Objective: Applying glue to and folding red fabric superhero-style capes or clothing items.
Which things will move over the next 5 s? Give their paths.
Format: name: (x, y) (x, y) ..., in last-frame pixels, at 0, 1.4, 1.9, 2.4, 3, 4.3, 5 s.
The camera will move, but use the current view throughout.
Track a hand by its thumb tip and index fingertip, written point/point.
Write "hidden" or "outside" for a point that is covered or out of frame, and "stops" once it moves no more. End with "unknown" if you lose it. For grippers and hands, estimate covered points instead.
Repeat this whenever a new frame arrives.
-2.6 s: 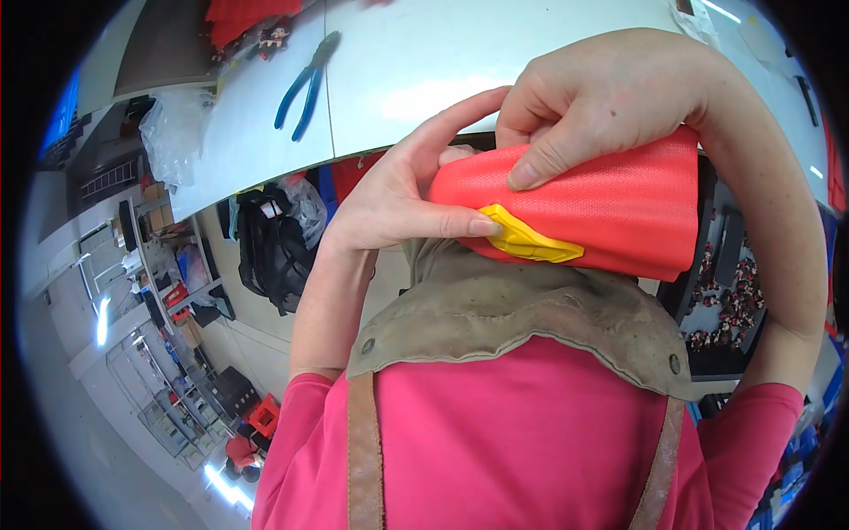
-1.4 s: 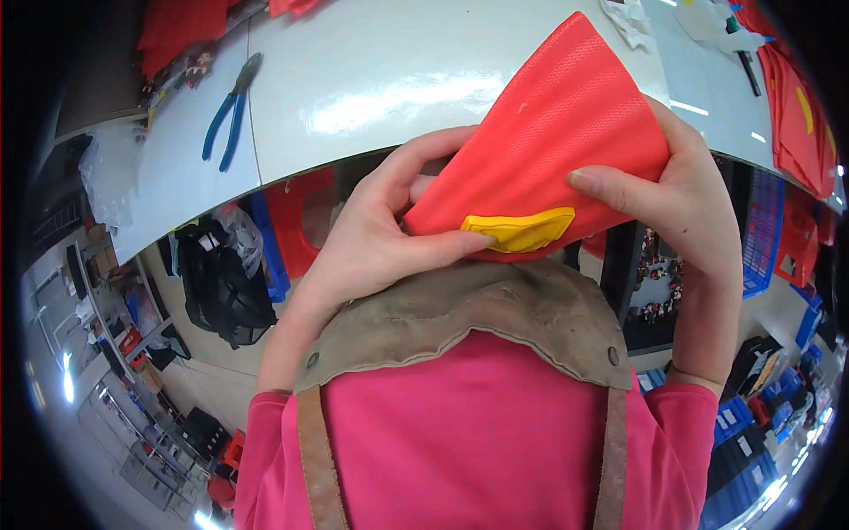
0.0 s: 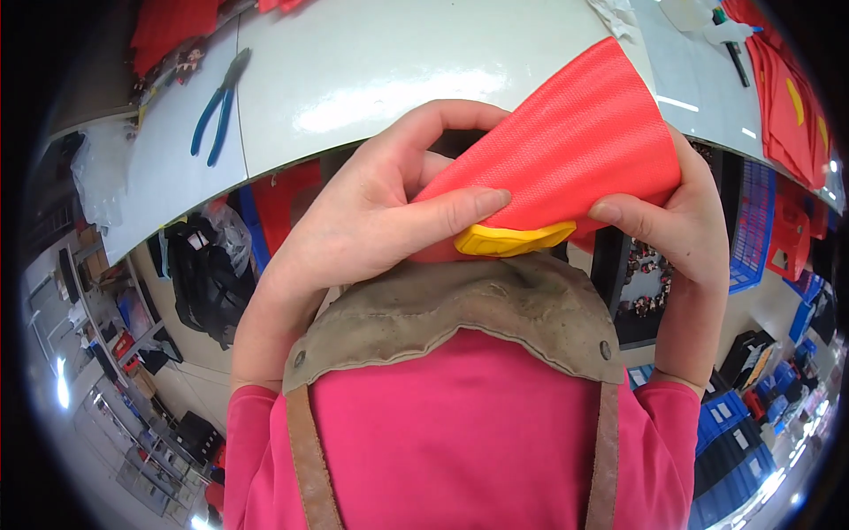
red cape with yellow emblem: (564, 166) (541, 165) (521, 147) (536, 120) (526, 160) (510, 153) (503, 152)
glue bottle with blue tip and grey mark: (727, 32) (727, 32) (727, 32) (727, 32) (745, 43) (599, 200) (582, 194)
left hand: (504, 194)/(497, 126) (528, 162)/(522, 124) (491, 158)/(494, 116) (423, 186)/(440, 163) (433, 185)/(459, 167) (428, 182)/(453, 159) (433, 177)/(454, 156)
right hand: (591, 213)/(600, 126) (543, 227)/(539, 209) (534, 212)/(524, 194) (703, 150)/(714, 135) (732, 41)/(730, 28) (585, 257)/(607, 181) (576, 244)/(594, 173)

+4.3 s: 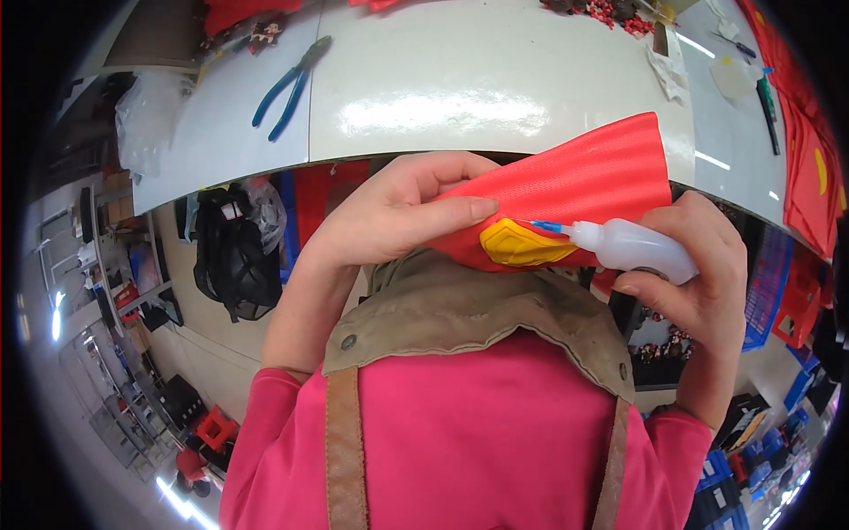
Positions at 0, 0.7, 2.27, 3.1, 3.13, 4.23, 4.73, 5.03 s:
red cape with yellow emblem: (564, 192) (558, 191) (562, 202) (582, 184) stops
glue bottle with blue tip and grey mark: (634, 246) (622, 240) (632, 239) (648, 238) (649, 239) (764, 150) stops
left hand: (491, 205)/(512, 187) (496, 200)/(513, 185) (508, 210)/(525, 190) (510, 190)/(524, 174) (509, 192)/(521, 174) (506, 235)/(508, 190) (515, 219)/(519, 195) (518, 213)/(523, 190)
right hand: (612, 293)/(642, 231) (606, 281)/(632, 222) (621, 277)/(644, 217) (637, 267)/(659, 222) (638, 267)/(660, 223) (599, 217)/(636, 121) (597, 205)/(662, 115) (597, 205)/(666, 117)

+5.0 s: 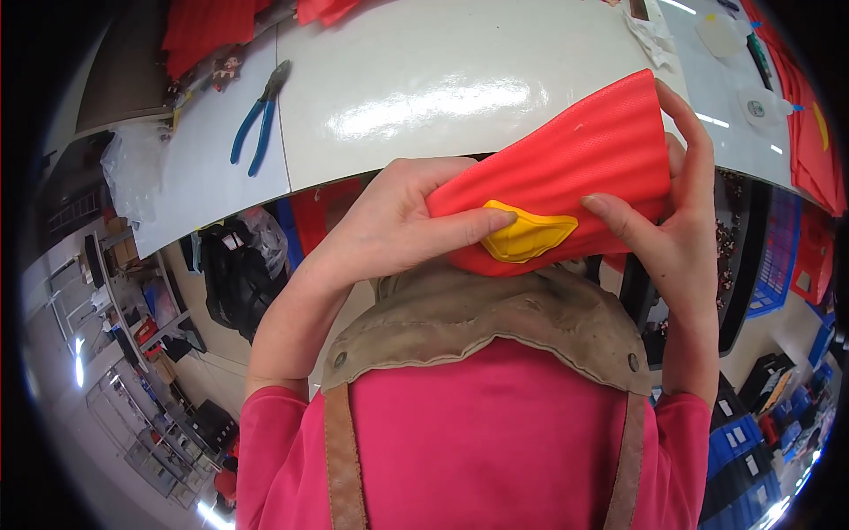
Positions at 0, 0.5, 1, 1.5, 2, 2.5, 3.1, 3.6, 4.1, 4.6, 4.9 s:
red cape with yellow emblem: (566, 179) (554, 179) (561, 172) (553, 142) (502, 140) (507, 172) (504, 180) (497, 184) (499, 187) (500, 191) (493, 191)
glue bottle with blue tip and yellow label: (722, 36) (722, 36) (722, 36) (722, 36) (722, 36) (711, 27) (616, 212) (582, 218) (584, 221) (586, 224) (612, 225)
left hand: (505, 219)/(510, 189) (501, 217)/(503, 194) (513, 213)/(520, 187) (481, 199)/(485, 174) (426, 185)/(430, 160) (450, 217)/(452, 191) (454, 219)/(463, 198) (455, 220)/(462, 199) (456, 223)/(463, 202) (458, 225)/(467, 202) (450, 226)/(461, 200)
right hand: (590, 197)/(654, 88) (588, 216)/(615, 173) (566, 230)/(555, 211) (701, 151)/(737, 116) unknown

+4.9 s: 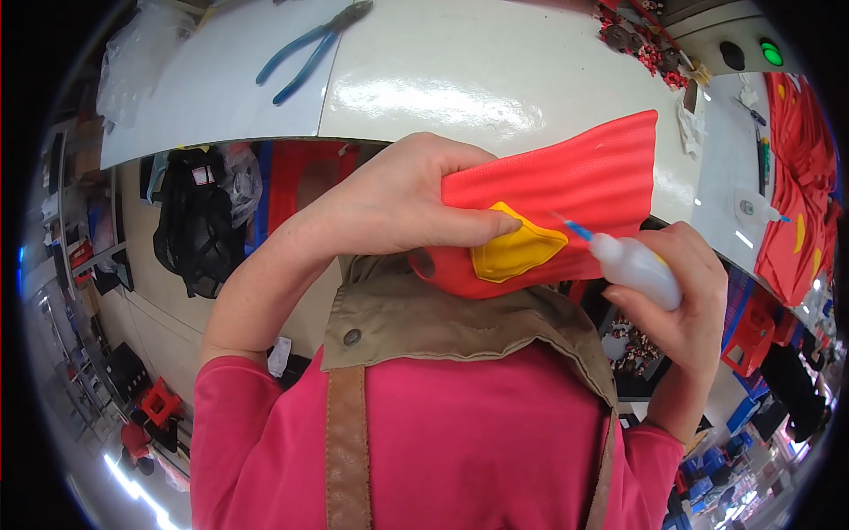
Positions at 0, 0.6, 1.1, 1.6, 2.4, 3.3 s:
red cape with yellow emblem: (550, 208) (560, 175) (599, 183) (593, 162) (572, 147) (566, 143)
glue bottle with blue tip and yellow label: (635, 268) (720, 146) (729, 139) stops
left hand: (508, 226)/(509, 205) (494, 211)/(488, 171) (538, 207)/(531, 180) (551, 179)/(539, 156) (540, 133)/(522, 111) (476, 155)/(523, 129)
right hand: (606, 296)/(633, 246) (712, 143)/(720, 146) (655, 227)/(731, 171) (573, 200)/(587, 173) (569, 180)/(570, 148) (573, 178)/(565, 144)

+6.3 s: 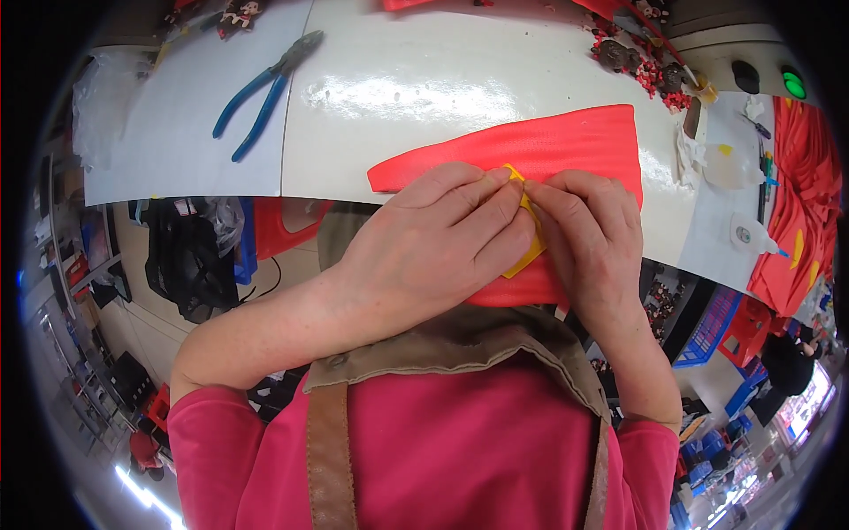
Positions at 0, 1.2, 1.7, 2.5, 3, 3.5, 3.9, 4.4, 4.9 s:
red cape with yellow emblem: (537, 185) (537, 187) (538, 189) (539, 194) (521, 207) (536, 215) (488, 205) (460, 234) (464, 212)

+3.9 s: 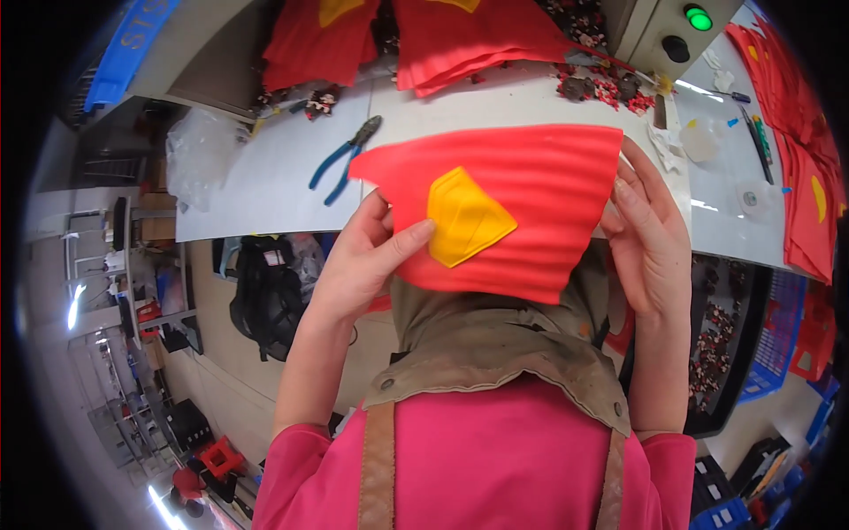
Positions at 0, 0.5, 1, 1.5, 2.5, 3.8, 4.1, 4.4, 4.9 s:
red cape with yellow emblem: (494, 209) (464, 213) (467, 203) (486, 207) (512, 234) (539, 181) (541, 186) (530, 204) (525, 216)
left hand: (428, 220)/(422, 185) (376, 167)/(394, 140) (372, 157)/(402, 126) (399, 144)/(427, 119) (474, 156)/(453, 137) (452, 97)/(450, 85) (452, 138)/(440, 97) (440, 184)/(435, 118) (430, 190)/(439, 125)
right hand: (623, 183)/(618, 143) (562, 218)/(539, 146) (627, 118)/(496, 122) (597, 125)/(481, 135) (623, 172)/(517, 166) (700, 254)/(577, 151) (584, 208)/(551, 165) (584, 215)/(550, 168) (577, 208)/(537, 174)

